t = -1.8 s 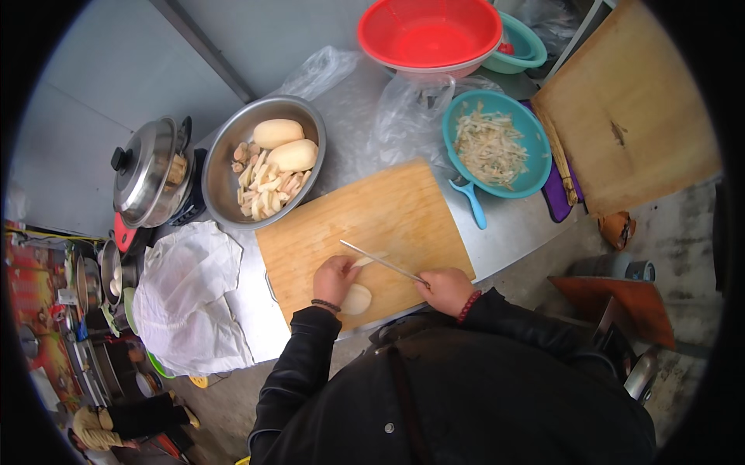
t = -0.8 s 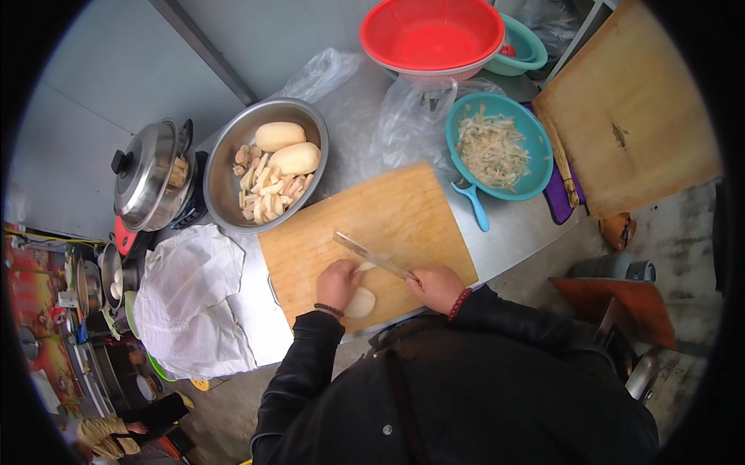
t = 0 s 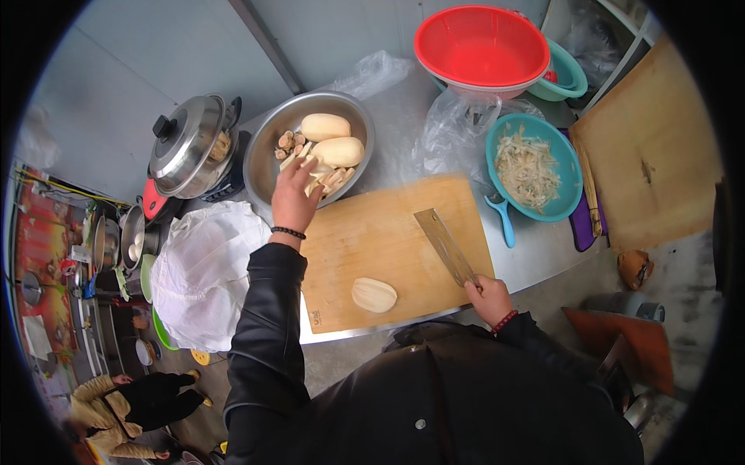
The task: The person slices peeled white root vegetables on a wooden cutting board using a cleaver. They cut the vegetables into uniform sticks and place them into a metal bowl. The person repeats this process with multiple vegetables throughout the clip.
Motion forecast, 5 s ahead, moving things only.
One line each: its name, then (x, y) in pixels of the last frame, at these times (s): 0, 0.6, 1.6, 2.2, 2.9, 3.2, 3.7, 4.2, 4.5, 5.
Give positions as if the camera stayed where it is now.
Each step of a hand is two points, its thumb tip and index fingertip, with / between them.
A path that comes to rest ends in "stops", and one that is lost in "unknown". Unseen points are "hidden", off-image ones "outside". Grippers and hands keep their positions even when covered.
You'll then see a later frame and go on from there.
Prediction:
steel cleaver: (445, 245) (432, 256) (431, 260) (423, 264) (428, 264) (394, 276) (377, 279) (383, 281) (382, 283) (387, 277)
halved peeled white root: (374, 295) (375, 298) (378, 288) (378, 288) (379, 280) (378, 274) stops
left hand: (319, 187)/(316, 166) (366, 309)/(371, 279) (373, 305)/(370, 297) (375, 303)/(372, 267) (377, 303)/(379, 293) (368, 307)/(368, 301) (348, 290)/(337, 275) (362, 280)/(358, 276) (360, 281)/(356, 279) (368, 276)/(360, 273)
right hand: (467, 284)/(471, 287) (459, 290)/(465, 295) (456, 294)/(464, 298) (450, 294)/(460, 300) (453, 294)/(463, 301) (435, 294)/(442, 296) (421, 287)/(429, 288) (422, 287)/(426, 290) (423, 289)/(426, 293) (427, 290)/(431, 293)

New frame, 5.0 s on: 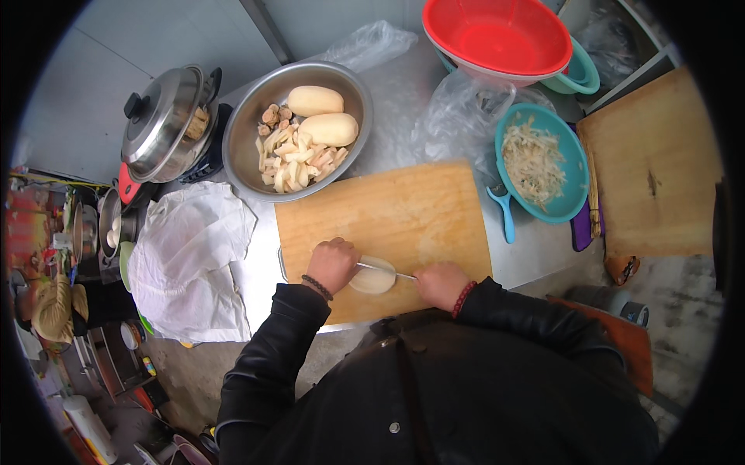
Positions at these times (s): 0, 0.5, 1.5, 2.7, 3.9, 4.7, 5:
steel cleaver: (378, 269) (371, 283) (372, 278) (367, 291) (380, 264) (379, 271) (377, 273)
left hand: (358, 267)/(350, 264) (348, 278)/(342, 276) (350, 276)/(344, 274) (343, 290)/(340, 289) (357, 290)/(357, 285) (358, 291)/(355, 281) (362, 290)/(359, 278)
right hand: (421, 284)/(425, 287) (414, 293)/(417, 295) (413, 290)/(415, 295) (412, 304)/(412, 304) (418, 287)/(426, 291) (417, 294)/(426, 297) (416, 296)/(425, 300)

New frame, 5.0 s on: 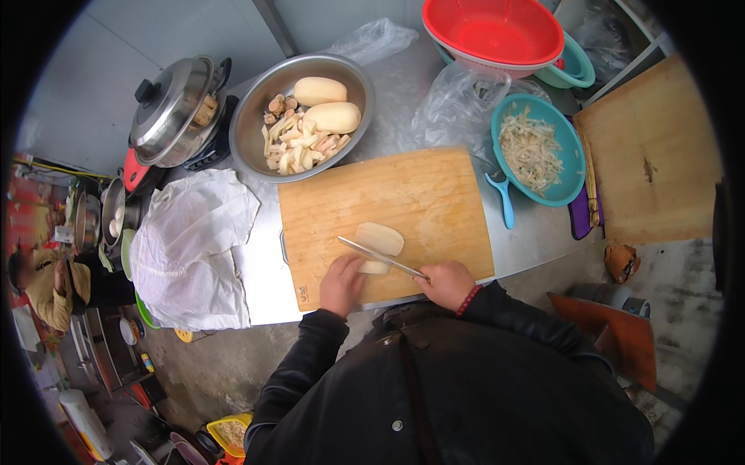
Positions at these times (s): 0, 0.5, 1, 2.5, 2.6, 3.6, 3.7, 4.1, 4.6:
steel cleaver: (378, 256) (384, 248) (372, 264) (371, 253) (372, 253) (365, 281) (365, 281) (365, 279) (364, 270)
curved white root slice: (372, 267) (366, 261) (364, 269) (369, 275) (369, 275) (362, 275) stops
left hand: (363, 275)/(361, 262) (355, 271)/(355, 259) (362, 282)/(364, 275) (361, 282)/(359, 276) (361, 283)/(359, 277) (349, 290)/(346, 288) (349, 290)/(347, 288) (349, 290)/(348, 288) (358, 290)/(355, 280)
right hand: (417, 279)/(426, 283) (421, 274)/(429, 277) (416, 282)/(424, 285) (409, 273)/(411, 273) (409, 272)/(411, 273) (410, 293)/(416, 294) (410, 293)/(416, 293) (413, 291)/(418, 294) (408, 286)/(414, 288)

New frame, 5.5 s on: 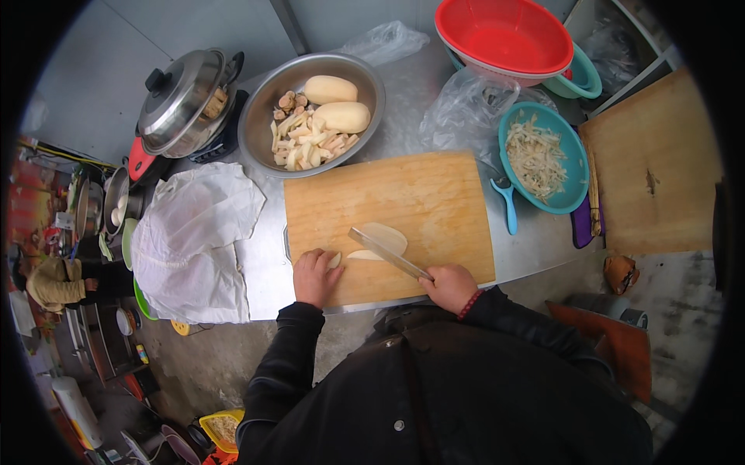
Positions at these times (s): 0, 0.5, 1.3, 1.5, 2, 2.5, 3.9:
steel cleaver: (385, 251) (381, 256) (389, 228) (407, 219) (406, 231) (404, 236) (423, 239)
curved white root slice: (335, 260) (329, 265) (319, 273) (317, 275) (317, 275) hidden hidden
thin white root wedge: (367, 256) (367, 256) (367, 256) (367, 256) (374, 275) (343, 258) hidden
left hand: (340, 268)/(333, 255) (356, 263)/(356, 255) (356, 270)/(355, 259) (372, 269)/(370, 255) (366, 283)/(366, 271) (342, 267)/(337, 254) (364, 256)/(356, 245)
right hand: (422, 278)/(430, 282) (417, 281)/(423, 284) (423, 265)/(427, 270) (435, 258)/(439, 263) (435, 267)/(440, 271) (434, 270)/(439, 274) (448, 277)/(453, 282)

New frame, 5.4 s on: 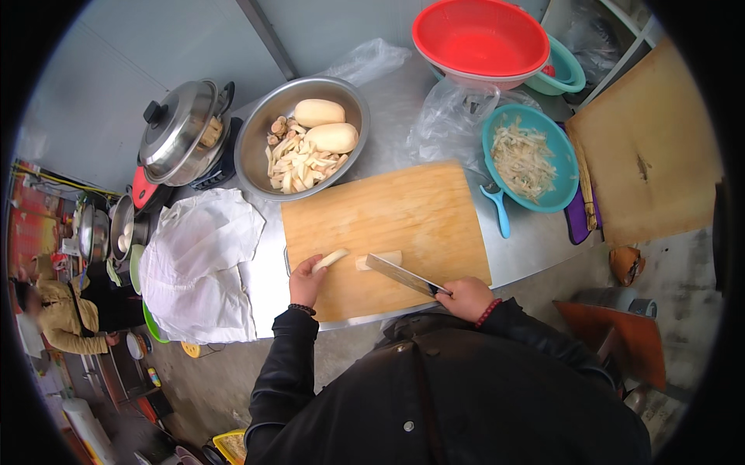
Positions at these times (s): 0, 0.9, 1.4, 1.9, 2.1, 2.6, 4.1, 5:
steel cleaver: (399, 273) (394, 272) (382, 283) (358, 286) (358, 284) (355, 285) (418, 254) (430, 248)
white root stick: (331, 259) (348, 282) (345, 284) (350, 282) (349, 282) (351, 281) hidden hidden
left hand: (324, 267)/(321, 258) (346, 289)/(339, 274) (332, 289)/(328, 282) (337, 297)/(333, 291) (337, 297)/(334, 291) (338, 297)/(334, 291) (363, 263)/(359, 250) (356, 255)/(355, 245)
right hand: (437, 296)/(447, 299) (432, 289)/(440, 292) (418, 298)/(428, 300) (397, 298)/(408, 300) (397, 298)/(408, 300) (395, 297)/(406, 299) (448, 286)/(455, 292) (451, 283)/(457, 285)

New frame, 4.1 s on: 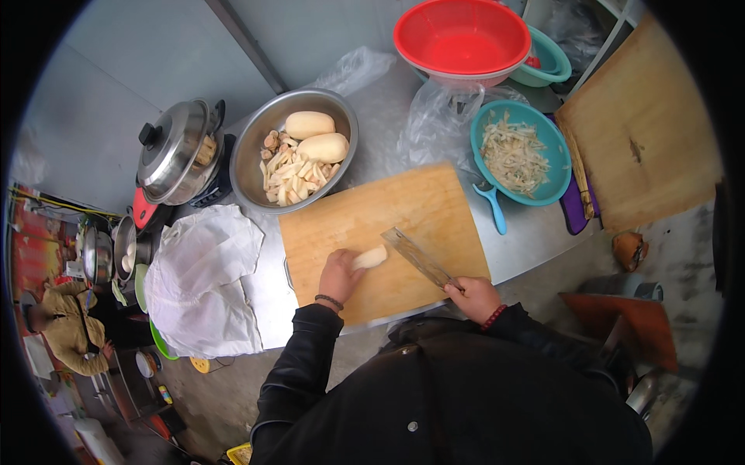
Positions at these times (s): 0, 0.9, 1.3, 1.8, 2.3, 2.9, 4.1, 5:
steel cleaver: (416, 257) (427, 250) (422, 250) (395, 266) (361, 285) (357, 286) (427, 250) (421, 256)
white root stick: hidden (352, 250) (342, 254) (349, 282) (350, 282) (351, 281) hidden hidden
white root stick: hidden (374, 253) (374, 253) (374, 253) (374, 253) (374, 253) (374, 253) (379, 282)
left hand: (362, 270)/(357, 257) (355, 262)/(353, 252) (344, 266)/(338, 257) (344, 293)/(339, 281) (336, 296)/(331, 288) (337, 296)/(331, 288) (300, 183)/(290, 168) (366, 280)/(370, 273)
right hand: (447, 286)/(455, 292) (450, 283)/(456, 285) (447, 283)/(452, 282) (433, 291)/(440, 292) (402, 296)/(414, 298) (401, 297)/(408, 299) (456, 283)/(460, 288) (450, 288)/(457, 294)

